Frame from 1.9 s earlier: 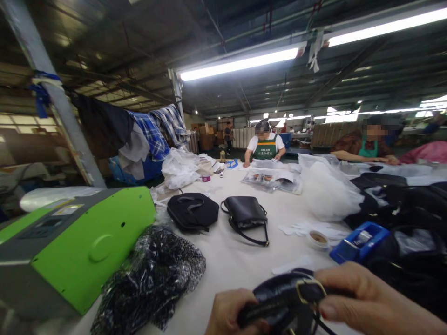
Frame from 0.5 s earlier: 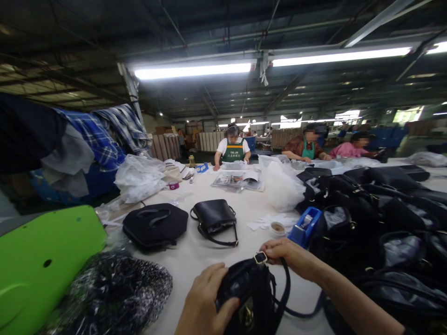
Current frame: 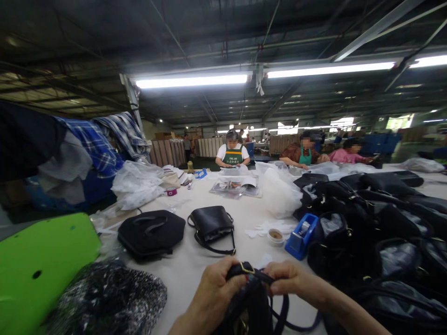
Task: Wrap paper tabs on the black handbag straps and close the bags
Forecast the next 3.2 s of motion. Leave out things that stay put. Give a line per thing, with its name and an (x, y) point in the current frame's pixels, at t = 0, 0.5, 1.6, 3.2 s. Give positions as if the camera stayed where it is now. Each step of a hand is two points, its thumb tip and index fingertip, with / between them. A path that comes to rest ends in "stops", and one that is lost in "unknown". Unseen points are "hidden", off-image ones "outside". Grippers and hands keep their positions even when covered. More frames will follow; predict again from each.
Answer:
black handbag with gold-buckled strap: (248, 305) (242, 311) (232, 320) (233, 322)
left hand: (245, 276)/(247, 277) (240, 271)/(240, 273) outside/(206, 300) outside/(216, 327)
right hand: (272, 291)/(267, 293) (305, 247)/(297, 248) (256, 264)/(259, 269) unknown

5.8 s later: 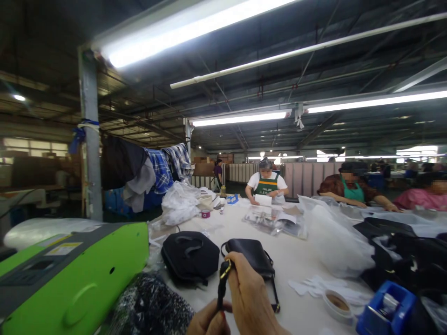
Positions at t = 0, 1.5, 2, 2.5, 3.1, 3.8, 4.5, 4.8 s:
black handbag with gold-buckled strap: (222, 321) outside outside outside outside outside outside outside

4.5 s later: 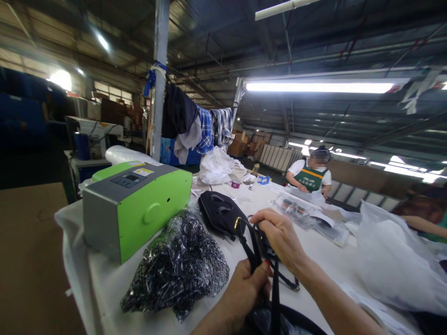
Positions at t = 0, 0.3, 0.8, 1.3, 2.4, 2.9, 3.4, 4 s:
black handbag with gold-buckled strap: (283, 323) (284, 325) (282, 328) outside outside outside outside outside
left hand: (273, 262)/(269, 275) (293, 289)/(277, 284) (286, 272)/(278, 272) (285, 283)/(277, 257) (264, 279)/(266, 276) (260, 277)/(262, 280) (244, 255)/(244, 266) (243, 252)/(241, 261)
right hand: (263, 223)/(251, 225) (258, 226)/(247, 230) (248, 248)/(246, 231) (252, 243)/(255, 250) (251, 239)/(252, 244) (254, 248)/(252, 245) unknown

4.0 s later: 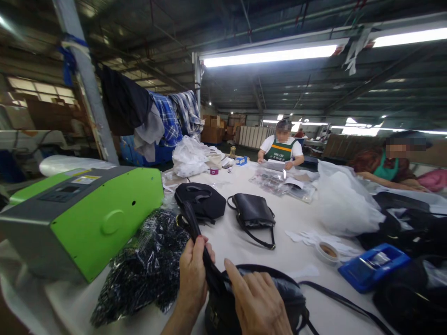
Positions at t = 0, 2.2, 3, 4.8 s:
black handbag with gold-buckled strap: (257, 302) (264, 291) (252, 294) (251, 300)
white serrated paper tab: (303, 272) (304, 254) hidden (241, 258)
left hand: (205, 235)/(207, 243) (230, 256)/(235, 257) (242, 273)/(246, 264) (242, 265)/(246, 263)
right hand: (239, 287)/(226, 266) (305, 245)/(303, 252) (250, 252)/(251, 253) (246, 269)/(250, 274)

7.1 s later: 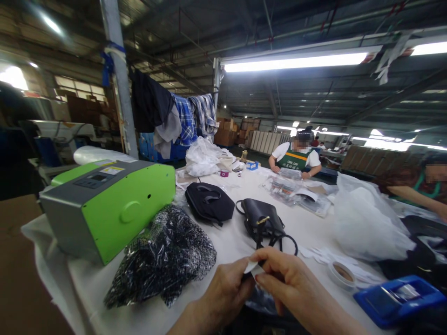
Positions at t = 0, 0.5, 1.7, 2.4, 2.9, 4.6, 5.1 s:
black handbag with gold-buckled strap: (260, 315) (260, 313) (263, 311) (263, 312) (263, 315) (285, 316) (261, 314)
white serrated paper tab: (253, 268) (253, 269) (257, 274) (257, 270) (257, 266) (254, 296) (232, 259)
left hand: (254, 276)/(261, 274) (255, 278)/(261, 277) (260, 282)/(262, 278) (251, 277)/(260, 278) (250, 273)/(256, 270) (262, 281)/(272, 254) (242, 248)/(247, 247)
right hand: (258, 277)/(248, 272) (260, 275)/(251, 275) (260, 276)/(261, 280) (258, 267)/(255, 280) (264, 281)/(257, 290) (256, 304)/(242, 315) unknown

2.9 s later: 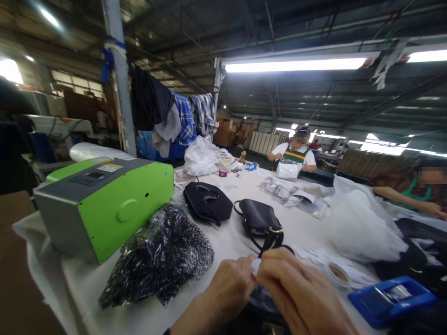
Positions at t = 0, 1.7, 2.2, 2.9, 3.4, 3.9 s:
black handbag with gold-buckled strap: (260, 315) (283, 316) (259, 314) (273, 333) (276, 329) (271, 323)
white serrated paper tab: (256, 266) (252, 296) (230, 258) (223, 281) (242, 282) (220, 274)
left hand: (248, 273)/(254, 269) (260, 281)/(270, 254) (241, 247)/(246, 246) (246, 258)/(238, 250) (255, 267)/(242, 257) (240, 248)/(230, 246)
right hand: (263, 281)/(256, 290) (255, 303)/(241, 314) unknown

